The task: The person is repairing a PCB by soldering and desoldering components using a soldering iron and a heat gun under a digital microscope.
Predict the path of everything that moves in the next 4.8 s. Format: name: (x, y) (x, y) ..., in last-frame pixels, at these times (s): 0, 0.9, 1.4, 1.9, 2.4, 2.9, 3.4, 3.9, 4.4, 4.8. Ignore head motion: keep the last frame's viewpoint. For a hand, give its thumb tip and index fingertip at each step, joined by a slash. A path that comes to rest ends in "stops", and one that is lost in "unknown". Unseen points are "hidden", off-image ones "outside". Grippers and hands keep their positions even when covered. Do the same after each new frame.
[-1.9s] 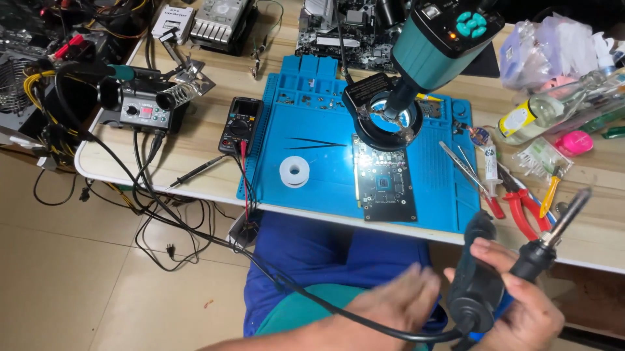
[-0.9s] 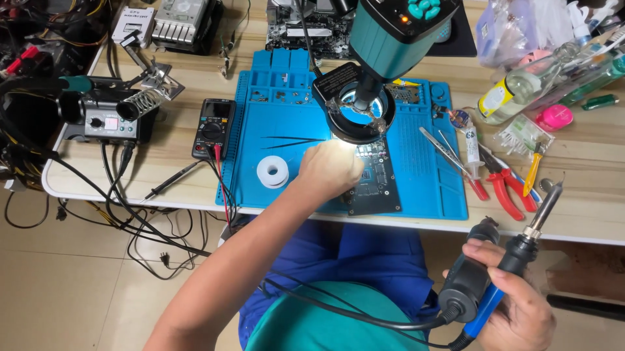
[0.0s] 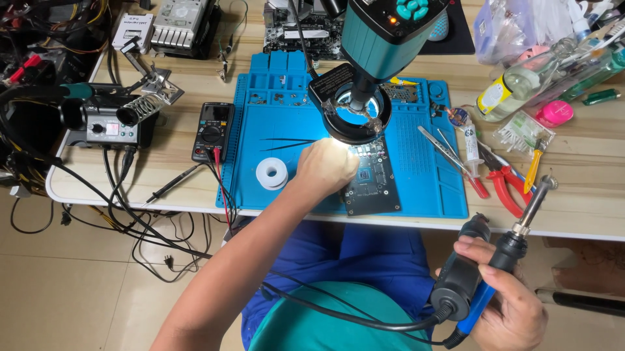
black heat gun: (459, 274) (455, 279) (316, 328) (238, 293) (260, 222) (286, 183) (300, 181) (307, 176) stops
blue-handled soldering iron: (502, 261) (505, 270) (344, 307) (357, 269) (404, 192) (400, 182) (393, 173) (391, 177) (391, 182) (389, 183)
left hand: (343, 162)/(337, 164) (428, 326)/(426, 318) (306, 317)/(315, 286) (278, 285)/(238, 254) (292, 219)/(262, 191) (327, 176)/(302, 153) (336, 175)/(315, 152) (341, 178)/(319, 155) stops
right hand: (472, 282)/(484, 268) (439, 281)/(481, 275) (338, 346)/(323, 335) (345, 308)/(349, 284) (397, 214)/(406, 186) (391, 176)/(392, 169) (386, 167)/(384, 161) (382, 175)/(379, 166) (380, 178)/(376, 169) (380, 179)/(375, 170)

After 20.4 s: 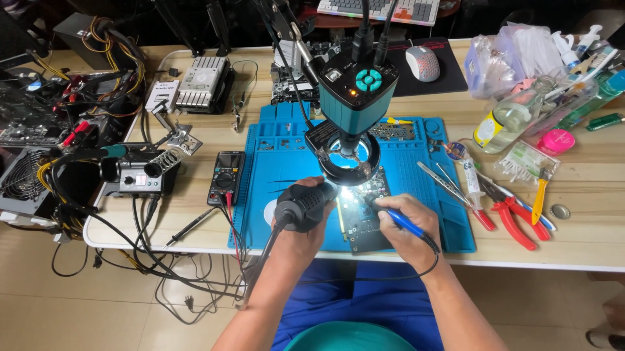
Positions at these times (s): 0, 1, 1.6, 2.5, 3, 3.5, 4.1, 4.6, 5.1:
black heat gun: (305, 204) (304, 205) (304, 205) (304, 206) (299, 211) (249, 252) (163, 262) (71, 288) outside
blue-handled soldering iron: (389, 212) (388, 212) (389, 213) (389, 213) (395, 212) (410, 204) (452, 220) (460, 241) (401, 271)
left hand: (332, 203)/(313, 183) (332, 204)/(314, 186) (332, 204)/(314, 185) (333, 205)/(313, 186) (332, 207)/(313, 189) (284, 238)/(264, 219) (183, 274)/(143, 268) (108, 280)/(55, 292) outside
right hand: (383, 211)/(376, 202) (382, 211)/(376, 201) (382, 212)/(376, 202) (382, 213)/(376, 203) (386, 210)/(381, 200) (407, 210)/(409, 200) (449, 226)/(457, 216) (450, 247)/(466, 235) (397, 286)/(407, 277)

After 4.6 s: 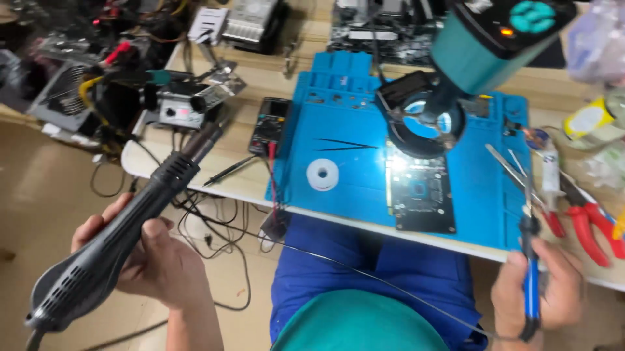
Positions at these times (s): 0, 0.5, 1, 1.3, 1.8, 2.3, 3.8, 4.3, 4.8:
black heat gun: (117, 234) (39, 193) (103, 126) (119, 112) (134, 110) (145, 111) (139, 113) stops
blue-handled soldering iron: (530, 249) (453, 268) (407, 264) (405, 269) (411, 273) (415, 278) (214, 165) (171, 140) (172, 132)
left hand: (149, 224)/(95, 227) (29, 216)/(31, 200) (82, 143)/(91, 126) (99, 126)/(105, 117) (110, 118)/(122, 108) (115, 119)/(142, 113) (182, 273)/(186, 260) (185, 291)/(192, 275) (224, 272)/(231, 267)
right hand: (518, 253)/(538, 243) (443, 282)/(460, 276) (405, 286)/(410, 273) (401, 286)/(406, 275) (408, 288)/(413, 280) (408, 289)/(416, 283) (208, 172)/(199, 154) (169, 133)/(165, 125) (173, 123)/(180, 121)

